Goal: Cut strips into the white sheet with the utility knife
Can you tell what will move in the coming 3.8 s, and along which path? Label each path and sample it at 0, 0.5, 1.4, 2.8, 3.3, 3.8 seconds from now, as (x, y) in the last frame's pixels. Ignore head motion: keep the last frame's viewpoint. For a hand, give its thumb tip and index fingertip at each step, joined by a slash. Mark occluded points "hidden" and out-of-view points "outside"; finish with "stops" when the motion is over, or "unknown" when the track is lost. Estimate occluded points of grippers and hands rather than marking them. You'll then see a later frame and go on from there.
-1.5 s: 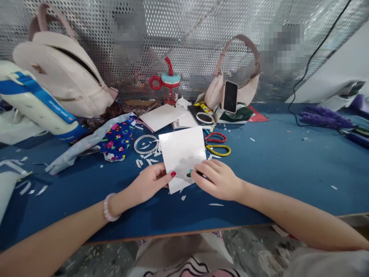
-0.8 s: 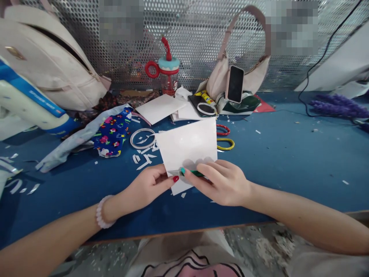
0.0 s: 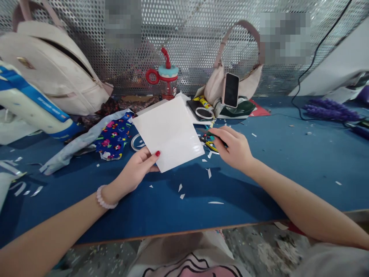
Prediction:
white sheet: (170, 134) (172, 137) (165, 152) stops
green utility knife: (216, 139) (215, 141) (206, 148) stops
left hand: (163, 151)/(165, 148) (165, 156)/(165, 149) (167, 168)/(171, 154) stops
right hand: (216, 137)/(205, 134) (214, 141)/(203, 138) (207, 148)/(199, 147) stops

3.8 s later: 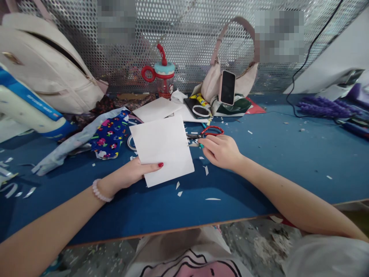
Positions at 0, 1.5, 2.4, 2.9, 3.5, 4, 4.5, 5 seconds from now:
green utility knife: (204, 146) (205, 142) stops
left hand: (165, 164)/(169, 152) (161, 159)/(165, 150) (163, 160)/(167, 147) stops

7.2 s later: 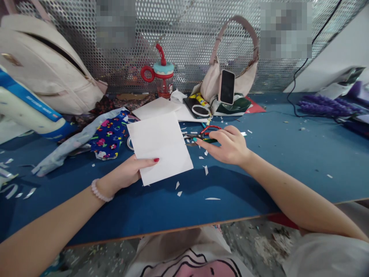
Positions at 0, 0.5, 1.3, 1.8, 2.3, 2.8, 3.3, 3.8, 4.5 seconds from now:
white sheet: (160, 148) (161, 148) (160, 148) (161, 149) (111, 108) (114, 117) (126, 128) (164, 170) (168, 168)
green utility knife: (207, 140) (207, 140) (207, 140) (207, 140) (205, 141) hidden hidden hidden (197, 169)
white tape roll: (138, 142) (138, 142) (138, 142) (138, 142) (138, 142) (136, 144) (161, 158) (185, 172) (185, 172)
left hand: (162, 160)/(165, 145) (162, 160)/(165, 145) (162, 160)/(166, 146) (162, 161)/(165, 147) (123, 121)/(128, 118) (111, 124)/(111, 115) (119, 138)/(120, 119) (152, 166)/(151, 142) (164, 195)/(173, 195)
right hand: (204, 142)/(195, 142) (204, 141)/(195, 142) (203, 142)/(196, 142) (204, 141)/(195, 143) (202, 144)/(193, 141) (152, 149)/(151, 148) (163, 152)/(164, 154) (198, 176)/(197, 168) (201, 169)/(188, 171)

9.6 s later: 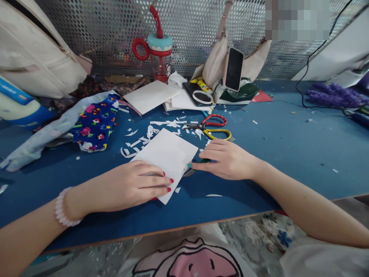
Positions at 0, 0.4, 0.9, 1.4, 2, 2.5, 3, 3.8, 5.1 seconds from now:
right hand: (206, 164)/(191, 166) (206, 164)/(191, 166) (206, 164)/(191, 166) (205, 164)/(191, 166) (205, 164)/(192, 166) (206, 165)/(194, 164) (202, 162)/(201, 164) stops

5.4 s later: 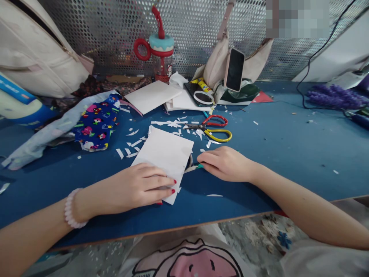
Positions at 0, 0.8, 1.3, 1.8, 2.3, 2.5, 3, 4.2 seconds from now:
green utility knife: (198, 166) (198, 166) (198, 166) (198, 166) (192, 176) (189, 178) (191, 178) (192, 179)
right hand: (201, 163)/(201, 166) (202, 162)/(201, 166) (202, 162)/(201, 165) (201, 162)/(200, 166) (194, 174)/(185, 169) (189, 175)/(180, 172) stops

